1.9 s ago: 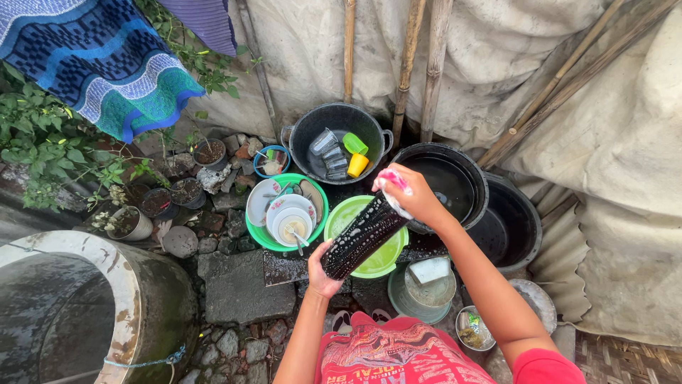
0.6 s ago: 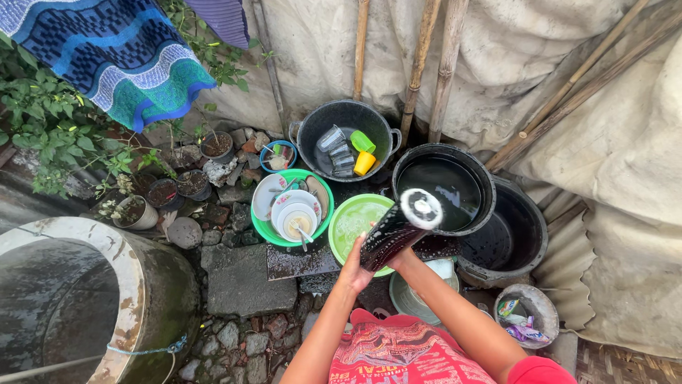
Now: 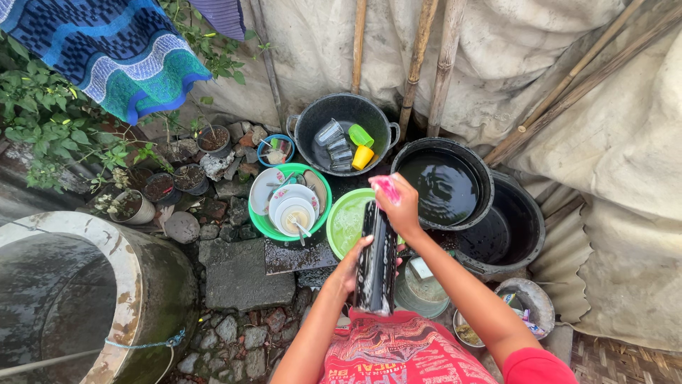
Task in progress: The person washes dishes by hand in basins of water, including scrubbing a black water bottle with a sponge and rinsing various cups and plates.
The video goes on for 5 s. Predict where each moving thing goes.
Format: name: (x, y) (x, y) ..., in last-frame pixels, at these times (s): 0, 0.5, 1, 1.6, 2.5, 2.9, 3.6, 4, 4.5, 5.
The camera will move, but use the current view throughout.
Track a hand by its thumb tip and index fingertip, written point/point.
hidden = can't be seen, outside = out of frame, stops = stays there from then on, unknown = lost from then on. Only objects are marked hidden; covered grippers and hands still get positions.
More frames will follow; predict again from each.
black water bottle: (376, 256) (379, 241) (387, 242) (381, 258) (371, 237) (372, 231) (375, 225) stops
pink sponge: (386, 189) (384, 202) hidden hidden hidden hidden hidden hidden hidden hidden
left hand: (370, 236)/(393, 238) (385, 271)/(366, 219) (388, 267)/(382, 217) (373, 281)/(408, 247) (347, 210)/(354, 204) (343, 203)/(368, 193) (365, 207)/(376, 205) (373, 208)/(382, 206) (368, 213)/(384, 213) (373, 215)/(382, 214)
right hand: (378, 186)/(374, 181) (385, 202)/(380, 194) (400, 245)/(392, 242) (383, 283)/(374, 279) (362, 244)/(357, 234) (366, 238)/(362, 226) (372, 222)/(372, 208) (381, 221)/(368, 213) (371, 228)/(367, 217) (370, 231)/(367, 216)

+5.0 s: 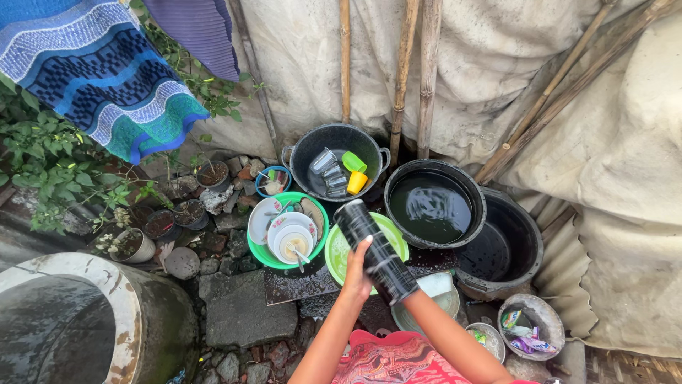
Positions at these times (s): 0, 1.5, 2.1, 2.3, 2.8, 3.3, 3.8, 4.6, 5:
black water bottle: (374, 251) (372, 265) (372, 267) (373, 265) (369, 267) (369, 272) (378, 263) (379, 270) (374, 273)
left hand: (364, 239)/(373, 237) (354, 251)/(376, 248) (354, 246)/(366, 246) (350, 247)/(374, 242) (338, 250)/(367, 246) (347, 253)/(366, 252) (354, 240)/(369, 240) (344, 241)/(359, 242) (340, 245)/(352, 245)
right hand: (365, 256)/(362, 242) (366, 268)/(362, 254) (366, 270)/(363, 256) (364, 270)/(360, 255) (360, 268)/(357, 253) (367, 271)/(363, 256) (372, 260)/(368, 243) (369, 270)/(363, 258) (368, 277)/(361, 267)

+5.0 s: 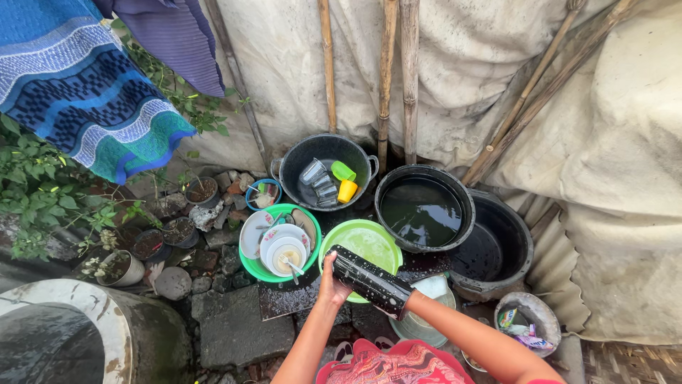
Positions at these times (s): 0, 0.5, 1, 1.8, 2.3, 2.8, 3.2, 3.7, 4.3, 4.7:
black water bottle: (369, 281) (370, 284) (343, 267) (351, 271) (375, 277) (375, 281) (350, 269) (367, 249) (391, 254) (361, 234)
pink sponge: hidden hidden hidden (381, 291) (384, 289) (388, 287) (391, 285) (417, 249) (398, 204) (370, 269)
left hand: (333, 254)/(345, 254) (334, 252)/(342, 253) (302, 249)/(315, 245) (310, 251)/(328, 247) (337, 245)/(355, 242) (333, 249)/(352, 245) (308, 248)/(323, 243) (327, 248)/(327, 239) (394, 300)/(389, 256) (387, 280)/(377, 254)
right hand: (362, 285)/(355, 276) (355, 288)/(349, 280) (368, 283)/(361, 282) (386, 298)/(376, 283) (367, 289)/(365, 280) (366, 292)/(362, 276) (391, 288)/(368, 273) (396, 243)/(397, 248) (398, 197)/(403, 198) (375, 275)/(369, 271)

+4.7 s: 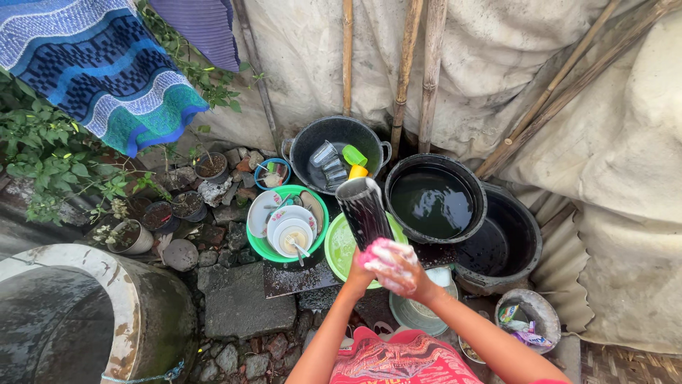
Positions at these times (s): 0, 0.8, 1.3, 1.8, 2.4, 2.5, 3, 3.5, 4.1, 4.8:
black water bottle: (367, 219) (379, 243) (386, 255) (325, 216) (314, 239) (314, 240) (320, 248) (357, 264) (350, 260) (330, 268)
pink sponge: (375, 256) (399, 225) (386, 219) (377, 244) (449, 280) (456, 285) (439, 282) (422, 279) stops
left hand: (390, 267)/(381, 240) (385, 247)/(360, 217) (379, 246)/(364, 222) (359, 231)/(351, 220) (346, 254)/(331, 246) (345, 256)/(330, 248) (349, 270)/(328, 257) (351, 287)/(341, 260) (357, 275)/(346, 256) (333, 280)/(322, 259)
right hand: (379, 262)/(373, 258) (403, 236)/(394, 218) (390, 220)/(382, 212) (382, 238)/(377, 225) (440, 265)/(438, 265) (445, 270)/(447, 268) (421, 258)/(419, 244) (362, 272)/(369, 266) (357, 255)/(356, 254) (350, 256)/(346, 260)

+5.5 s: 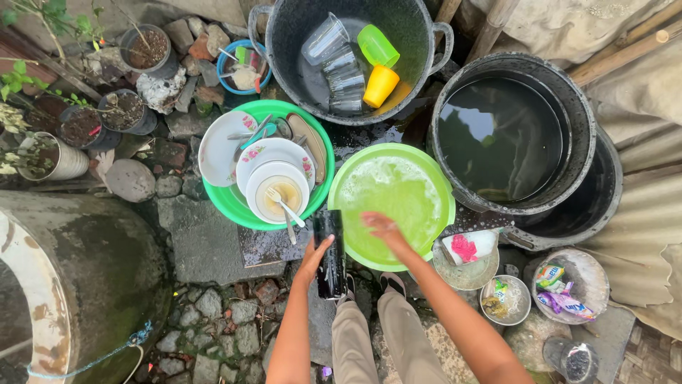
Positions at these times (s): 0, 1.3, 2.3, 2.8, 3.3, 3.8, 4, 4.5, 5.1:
black water bottle: (329, 254) (319, 247) (308, 251) (264, 293) (357, 232) (387, 197) (384, 198) (389, 206) (405, 197)
left hand: (331, 239)/(318, 229) (329, 264)/(317, 230) (319, 269)/(317, 229) (283, 304)/(267, 269) (367, 244)/(360, 204) (382, 205)/(404, 187) (370, 201)/(394, 184) (363, 198)/(378, 178) (390, 223)/(381, 192)
right hand: (370, 224)/(367, 219) (357, 226)/(353, 226) (361, 231)/(350, 231) (405, 262)/(398, 255) (400, 234)/(408, 213) (409, 228)/(416, 226) (409, 233)/(410, 232) (407, 240)/(409, 239) (419, 192)/(423, 193)

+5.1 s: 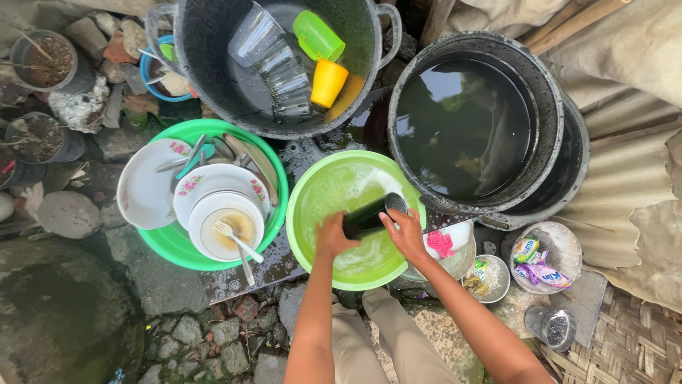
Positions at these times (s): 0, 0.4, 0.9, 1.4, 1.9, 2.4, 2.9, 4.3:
black water bottle: (369, 218) (351, 231) (327, 237) (351, 221) (353, 219) (350, 225) (316, 245) (446, 141)
left hand: (358, 244)/(344, 210) (341, 259)/(322, 233) (321, 251)/(294, 236) (321, 212)/(311, 203) (321, 210)/(312, 212) (307, 225)/(313, 213) (293, 250)/(273, 239) (417, 166)/(419, 130)
right hand: (381, 217)/(387, 213) (384, 203)/(380, 211) (364, 206)/(358, 210) (381, 213)/(377, 214) (376, 201)/(379, 201) (359, 232)/(371, 230) (358, 228)/(351, 230) (471, 134)/(485, 133)

